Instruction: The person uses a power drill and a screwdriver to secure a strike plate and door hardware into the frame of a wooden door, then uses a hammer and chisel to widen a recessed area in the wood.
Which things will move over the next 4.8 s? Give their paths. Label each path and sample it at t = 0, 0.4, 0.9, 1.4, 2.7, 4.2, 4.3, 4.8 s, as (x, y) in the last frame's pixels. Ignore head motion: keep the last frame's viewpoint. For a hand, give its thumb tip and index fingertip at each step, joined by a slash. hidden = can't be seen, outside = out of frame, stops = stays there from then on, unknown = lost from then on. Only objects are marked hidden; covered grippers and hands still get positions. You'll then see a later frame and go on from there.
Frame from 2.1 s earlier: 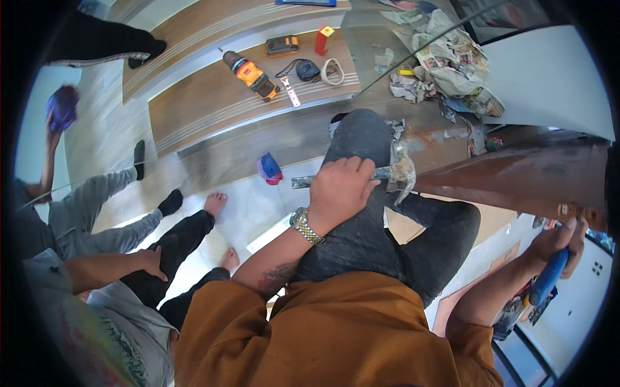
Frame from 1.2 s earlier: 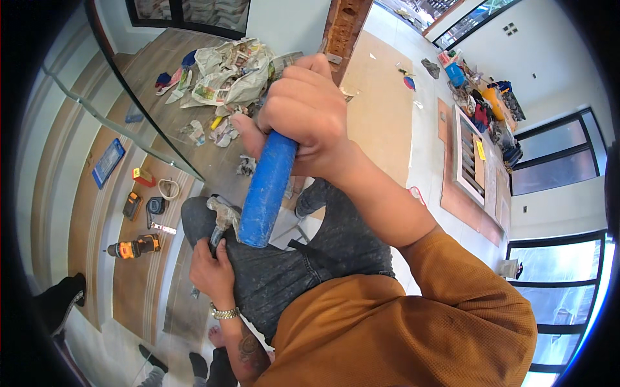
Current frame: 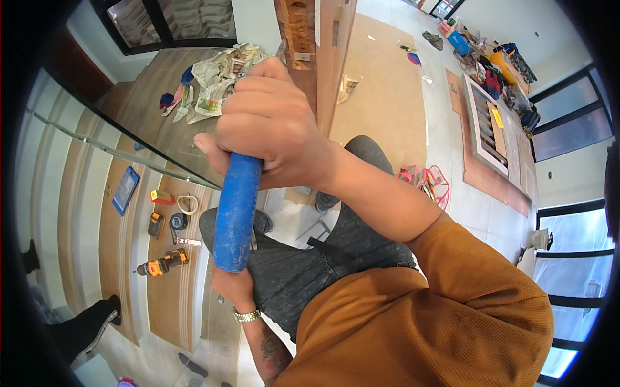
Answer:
claw hammer: (247, 247) (246, 235) (241, 235) (237, 234) (217, 342) (235, 338) stops
blue-handled chisel: (246, 160) (247, 157) (246, 156) (249, 150) (249, 136) (285, 169) (282, 164) (272, 154)
left hand: (236, 250)/(224, 250) (239, 246)/(228, 249) (238, 246)/(226, 247) (239, 244)/(227, 246) (232, 353)/(233, 312) (258, 350)/(249, 317) stops
right hand: (208, 144)/(245, 148) (216, 152)/(242, 149) (221, 157)/(238, 151) (214, 136)/(242, 134) (235, 136)/(252, 129) (241, 148)/(285, 154) (240, 143)/(284, 148) (238, 139)/(279, 141)

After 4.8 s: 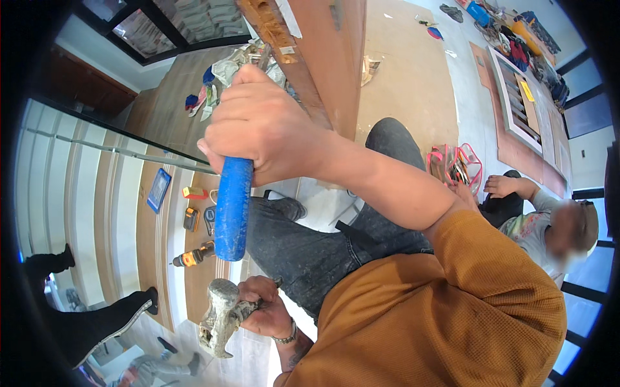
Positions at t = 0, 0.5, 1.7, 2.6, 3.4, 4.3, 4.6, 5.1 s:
claw hammer: (235, 312) (235, 312) (223, 323) (230, 312) (222, 312) (230, 314) (224, 309) (219, 300)
blue-handled chisel: (238, 162) (232, 153) (230, 152) (242, 161) (228, 158) (233, 157) (229, 157) (225, 153)
left hand: (247, 326)/(251, 294) (251, 324)/(256, 292) (238, 329)/(243, 292) (241, 324)/(246, 289) (234, 319)/(242, 285) (238, 317)/(248, 285) (236, 319)/(240, 284) (232, 308)/(241, 277)
right hand: (212, 154)/(241, 151) (217, 158)/(228, 149) (219, 150)/(228, 146) (226, 169)/(235, 157) (216, 158)/(232, 151) (217, 151)/(229, 149) (213, 150)/(225, 148) (212, 150)/(222, 149)

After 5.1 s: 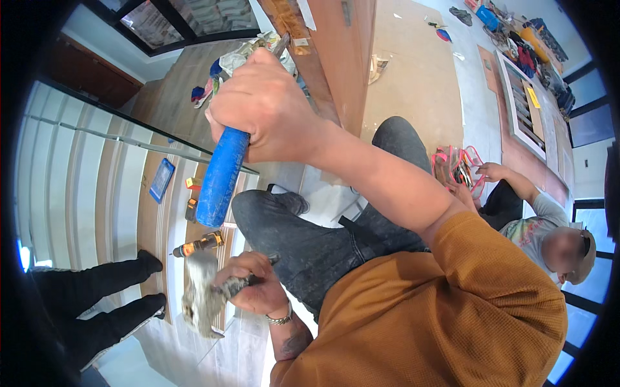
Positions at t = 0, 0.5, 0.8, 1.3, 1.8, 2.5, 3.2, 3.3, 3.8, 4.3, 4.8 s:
claw hammer: (221, 288) (216, 291) (217, 288) (218, 285) (216, 291) (216, 273) (215, 282) (215, 282) (212, 287) (220, 280) (222, 304)
blue-handled chisel: (236, 134) (244, 170) (243, 156) (240, 151) (238, 149) (237, 144) (240, 154) (240, 152) (240, 150) stops
left hand: (234, 296)/(244, 265) (227, 307)/(238, 278) (229, 300)/(240, 275) (229, 299)/(241, 273) (229, 302)/(239, 274) (225, 295)/(237, 266) (228, 295)/(238, 270) (227, 295)/(238, 270) (224, 299)/(236, 273) (234, 292)/(245, 266) (234, 306)/(242, 272)
right hand: (224, 131)/(234, 129) (221, 160)/(242, 161) (220, 141)/(239, 144) (220, 147)/(234, 145) (216, 134)/(239, 139) (219, 132)/(236, 137) (219, 138)/(238, 144) (218, 137)/(238, 143) (217, 134)/(240, 141) (223, 145)/(234, 145) (219, 132)/(241, 138)

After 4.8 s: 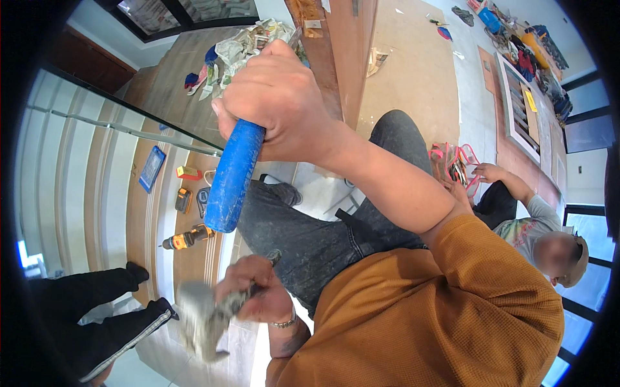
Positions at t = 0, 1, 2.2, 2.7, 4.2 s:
claw hammer: (221, 312) (218, 282) (226, 284) (216, 292) (256, 329)
blue-handled chisel: (250, 129) (249, 125) (277, 139) (267, 161) (271, 128)
left hand: (236, 315)/(242, 274) (234, 295)/(242, 265) (242, 305)/(250, 268) (230, 308)/(242, 276) (273, 330)/(272, 288)
right hand: (223, 110)/(249, 118) (223, 109)/(255, 117) (247, 117)/(280, 125) (239, 139)/(269, 145) (242, 114)/(275, 120)

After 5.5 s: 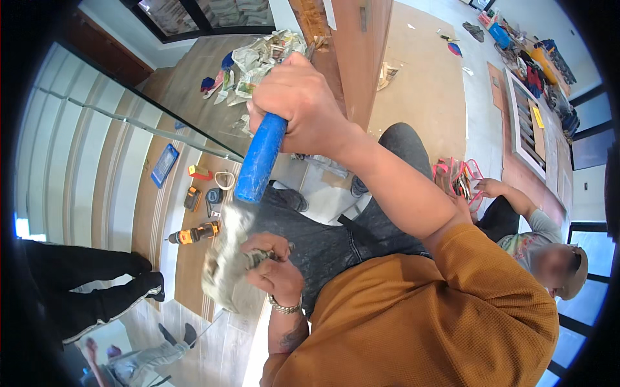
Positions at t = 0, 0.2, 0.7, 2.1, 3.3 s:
claw hammer: (240, 261) (234, 267) (240, 256) (387, 205) (384, 203)
blue-handled chisel: (274, 121) (265, 113) (310, 132) (407, 169) (407, 173)
left hand: (263, 261)/(266, 245) (249, 281)/(258, 251) (255, 268)/(265, 244) (348, 60)/(344, 48) (335, 60)/(328, 58)
right hand: (254, 121)/(275, 119) (253, 118)/(267, 114) (286, 123)/(306, 122) (409, 154)/(398, 162) (405, 154)/(395, 161)

